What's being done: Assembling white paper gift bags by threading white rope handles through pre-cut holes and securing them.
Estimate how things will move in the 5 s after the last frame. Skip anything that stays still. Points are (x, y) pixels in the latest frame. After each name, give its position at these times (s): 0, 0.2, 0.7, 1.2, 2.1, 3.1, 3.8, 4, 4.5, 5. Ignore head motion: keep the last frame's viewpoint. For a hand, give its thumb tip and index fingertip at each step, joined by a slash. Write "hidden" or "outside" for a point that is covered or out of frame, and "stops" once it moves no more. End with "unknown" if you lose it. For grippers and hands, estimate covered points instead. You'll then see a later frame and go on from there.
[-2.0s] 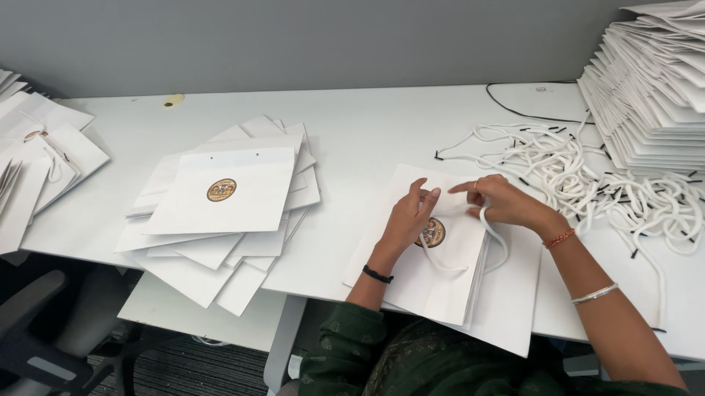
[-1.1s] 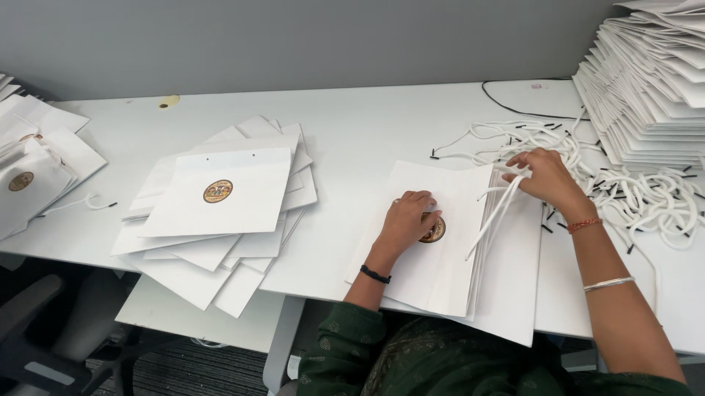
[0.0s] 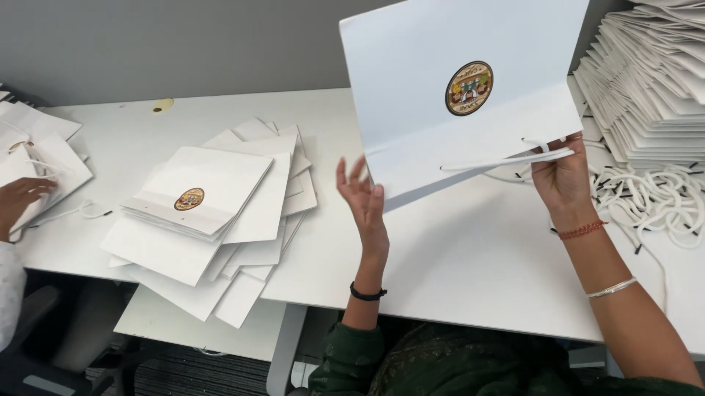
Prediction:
white paper gift bag with rope handles: (465, 97) (447, 123) (421, 101) (628, 35) outside hidden hidden hidden hidden hidden
white paper gift bag with round logo: (196, 198) (196, 198) (196, 198) (196, 198) (196, 198) (196, 198) (196, 198) (202, 192) (282, 211) (383, 224)
white paper gift bag with round logo: (262, 209) (262, 209) (262, 209) (262, 209) (262, 209) (262, 209) (262, 209) (279, 166) (365, 176) (465, 239)
left hand: (369, 188)/(341, 162) (387, 190)/(390, 179) (360, 185)/(364, 172) (413, 190)/(419, 183) (435, 211)/(439, 209) (494, 382)/(525, 387) (301, 221)/(254, 196) (274, 224)/(244, 200) (369, 236)/(367, 215) (414, 221)/(378, 195)
right hand: (553, 132)/(560, 115) (549, 129)/(566, 99) (495, 167)/(482, 165) outside/(683, 44) (655, 44)/(670, 38) (551, 144)/(547, 137) (547, 165)/(550, 159) (543, 170)/(547, 162) (517, 187)/(509, 166) (538, 182)/(542, 172)

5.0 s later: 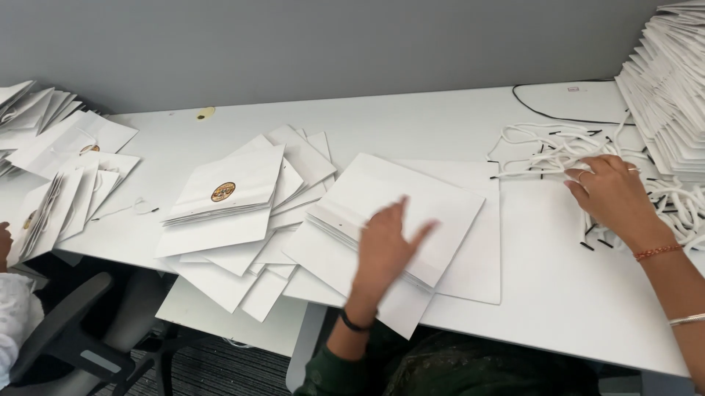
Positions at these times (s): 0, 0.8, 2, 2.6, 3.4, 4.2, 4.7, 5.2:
white paper gift bag with round logo: (394, 225) (438, 240) (445, 252) (452, 254) (437, 247) (468, 255) stops
white paper gift bag with round logo: (474, 242) (346, 206) stops
white rope handle with black tips: hidden hidden hidden hidden (542, 183) (499, 209) (496, 206) (487, 202)
left hand: (433, 225)/(398, 199) (373, 235)/(346, 250) outside/(302, 243) (446, 312)/(412, 238) (464, 260)/(458, 255) (490, 221)/(497, 207) (498, 208)/(495, 213) (471, 196)/(473, 203)
right hand: (567, 188)/(572, 177) (517, 227)/(505, 205) (530, 195)/(517, 183) (564, 184)/(552, 174) (545, 199)/(546, 197) (503, 211)/(500, 203) (507, 213)/(498, 200) (510, 216)/(494, 201)

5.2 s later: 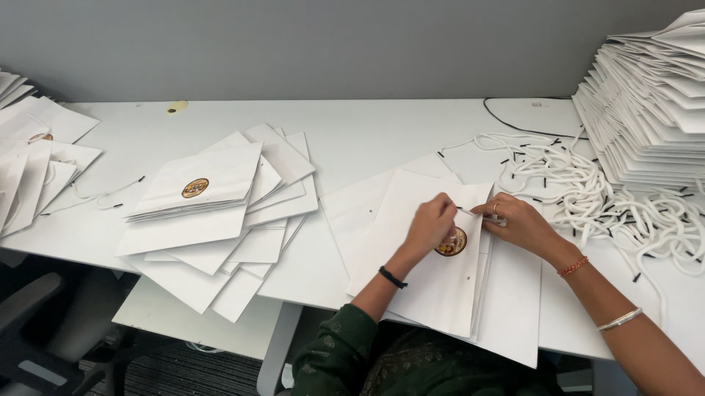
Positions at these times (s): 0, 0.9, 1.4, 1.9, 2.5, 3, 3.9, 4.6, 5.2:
white paper gift bag with round logo: (443, 259) (435, 254) (435, 251) (422, 248) (414, 249) (413, 244) (410, 247) stops
white rope handle with black tips: (465, 211) (427, 219) (434, 227) (428, 220) (408, 222) (403, 221) (399, 224) (401, 228) (403, 231)
left hand: (450, 205)/(452, 212) (384, 216)/(391, 219) (454, 261)/(457, 255) (447, 262)/(454, 248) (427, 263)/(426, 256) (429, 267)/(432, 255) (417, 270)/(423, 271) (431, 268)/(430, 257) (429, 276)/(426, 266)
right hand: (485, 226)/(471, 211) (473, 236)/(462, 207) (475, 229)/(464, 207) (463, 231)/(464, 195) (454, 248)/(461, 245) (450, 252)/(452, 245) (441, 269)/(435, 264) (440, 283)/(449, 279) (442, 279)/(444, 278)

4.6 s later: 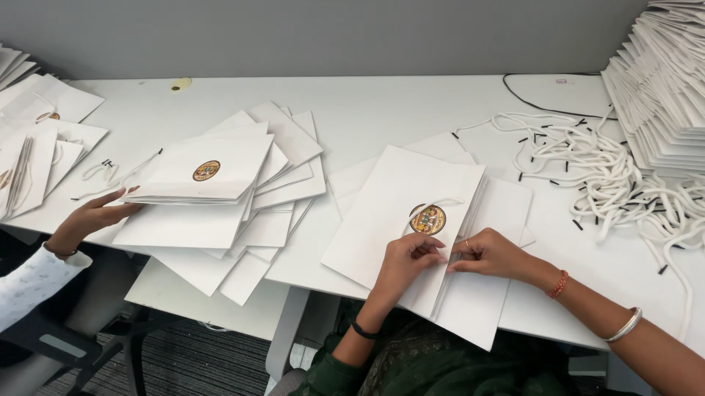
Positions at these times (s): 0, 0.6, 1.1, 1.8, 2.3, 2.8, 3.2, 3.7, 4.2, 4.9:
white paper gift bag with round logo: (421, 235) (421, 239) (417, 239) (417, 237) (457, 241) (461, 242) (458, 242) (457, 243) (456, 243) (450, 256)
white rope handle with black tips: hidden hidden hidden hidden hidden hidden (562, 174) (574, 179) (509, 208) (530, 222)
left hand: (442, 258)/(441, 246) (440, 265)/(438, 255) (431, 256)/(417, 239) (436, 262)/(426, 231) (428, 242)/(435, 224) (429, 243)/(436, 235) (424, 250)/(439, 230) (426, 247)/(442, 230) (430, 249)/(439, 234) (434, 261)/(429, 246)
right hand: (451, 272)/(461, 268) (453, 268)/(455, 267) (510, 198)/(519, 204) (532, 192)/(525, 174) (546, 185)/(528, 174) (561, 183)/(551, 166) (554, 182)/(558, 172) (572, 172)/(576, 171) (499, 216)/(491, 199) (468, 256)/(467, 249)

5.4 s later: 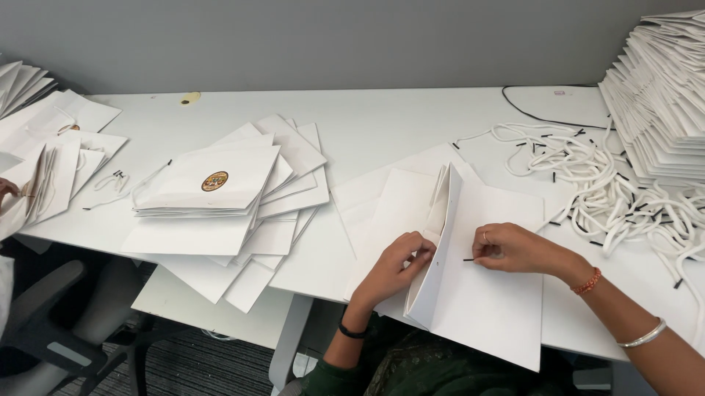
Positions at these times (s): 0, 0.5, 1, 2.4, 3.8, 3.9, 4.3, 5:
white rope handle with black tips: (534, 231) (522, 244) (515, 241) (506, 236) (503, 257) (505, 255) (501, 219) (494, 234)
left hand: (428, 255)/(431, 251) (432, 269)/(436, 260) (437, 266)/(434, 263) (453, 212)/(446, 238) (454, 209)/(455, 204) (454, 207)/(453, 205) (452, 202)/(435, 182) (434, 198)/(438, 177)
right hand: (478, 264)/(480, 261) (452, 274)/(456, 272) (452, 268)/(452, 261) (529, 183)/(523, 174) (467, 212)/(468, 200) (469, 212)/(471, 200) (495, 191)/(499, 192) (527, 222)/(483, 207)

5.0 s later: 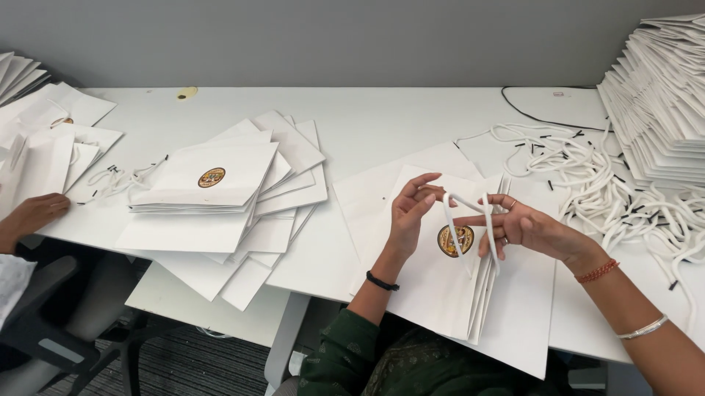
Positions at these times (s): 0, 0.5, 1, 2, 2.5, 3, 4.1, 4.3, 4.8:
white paper gift bag with round logo: (454, 264) (448, 262) (446, 261) (425, 182) (560, 101) outside outside stops
white paper gift bag with round logo: (363, 204) (363, 204) (363, 204) (363, 204) (363, 204) (363, 204) (417, 236) (425, 241) (415, 241)
white rope handle with black tips: (449, 215) (460, 218) (546, 205) (496, 201) hidden hidden hidden hidden hidden
white rope handle with black tips: (490, 231) (499, 231) (558, 219) (500, 209) hidden hidden hidden hidden hidden
white rope handle with black tips: (491, 131) (491, 131) (491, 131) (491, 131) (491, 131) (491, 131) (491, 131) (494, 147) (527, 161)
left hand: (431, 195)/(436, 175) (460, 238)/(471, 207) (491, 271)/(498, 231) (348, 333)/(278, 345) (379, 300)/(342, 277) (536, 312)/(550, 266) (495, 306)/(456, 250) (481, 294)/(457, 253) (387, 286)/(403, 275)
right hand: (522, 219)/(479, 205) (519, 208)/(487, 202) (637, 163)/(612, 186) (490, 194)/(488, 212) unknown

